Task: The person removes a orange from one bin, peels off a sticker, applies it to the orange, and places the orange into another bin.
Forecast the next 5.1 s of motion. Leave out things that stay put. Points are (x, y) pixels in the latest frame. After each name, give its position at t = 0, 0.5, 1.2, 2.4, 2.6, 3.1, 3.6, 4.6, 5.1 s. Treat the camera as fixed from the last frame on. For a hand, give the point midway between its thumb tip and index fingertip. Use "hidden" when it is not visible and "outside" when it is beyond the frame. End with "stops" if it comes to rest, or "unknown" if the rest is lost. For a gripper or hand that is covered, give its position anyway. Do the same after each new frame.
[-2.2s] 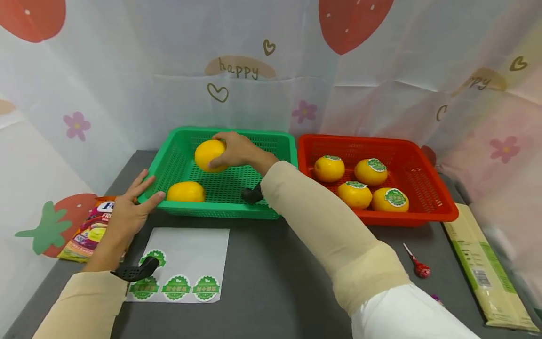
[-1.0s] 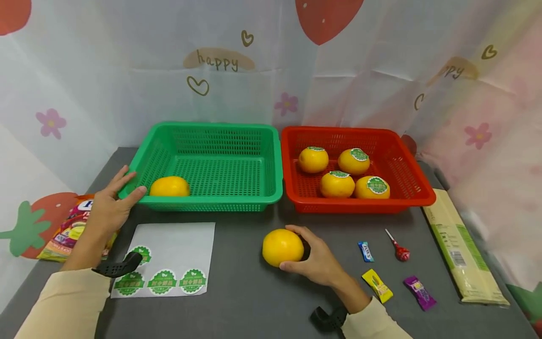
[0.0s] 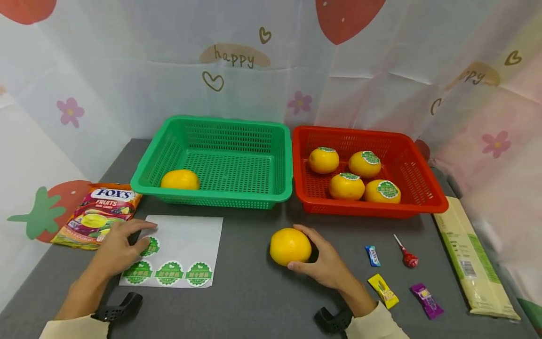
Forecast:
orange: (290, 248) (290, 247) (290, 248) (293, 250) (293, 249) (292, 249) (289, 249) (289, 248) (324, 175)
round green sticker: (147, 246) (148, 245) (172, 231) (294, 247) (293, 245) (292, 244) (290, 242) (287, 240) (320, 167)
left hand: (159, 228) (158, 233) (175, 218) (292, 233) (293, 232) (292, 237) (283, 225) (291, 238) (322, 172)
right hand: (286, 239) (286, 239) (286, 239) (287, 240) (286, 239) (287, 236) (291, 232) (418, 187) (416, 195)

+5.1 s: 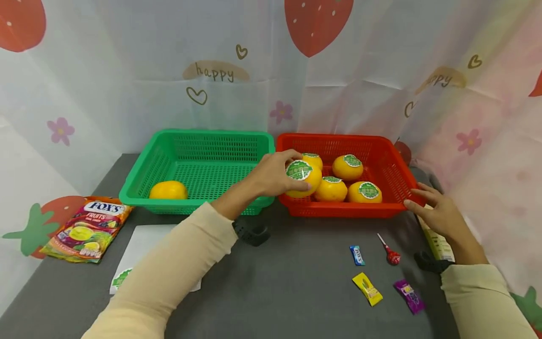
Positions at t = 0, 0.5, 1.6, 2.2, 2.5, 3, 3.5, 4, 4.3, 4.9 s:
left hand: (302, 175) (305, 171) (275, 148) (182, 156) (155, 173) (153, 183) stops
right hand: (395, 194) (396, 193) (396, 194) (396, 194) (395, 194) (373, 165) (260, 146) (195, 170) (175, 182) (173, 194)

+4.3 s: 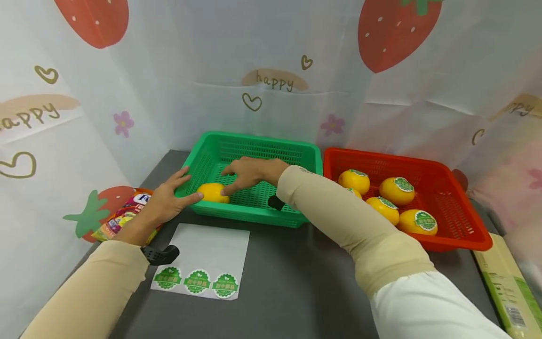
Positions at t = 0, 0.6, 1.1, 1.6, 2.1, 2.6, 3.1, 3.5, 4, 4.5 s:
orange: (213, 194) (214, 195) (242, 183) (297, 217) (321, 263) (320, 271) stops
round green sticker: (225, 285) (225, 285) (225, 285) (225, 285) (225, 285) (225, 285) (225, 285) (227, 287) (229, 281) (293, 265)
right hand: (222, 184) (217, 195) (243, 178) (294, 203) (319, 245) (317, 251) (316, 259) stops

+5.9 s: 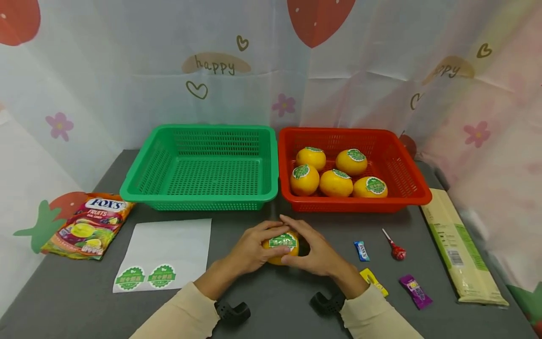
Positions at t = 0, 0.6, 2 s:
orange: (281, 247) (282, 245) (324, 153)
round green sticker: (283, 242) (283, 238) (331, 141)
left hand: (284, 234) (277, 220) (322, 148)
right hand: (277, 232) (286, 229) (396, 189)

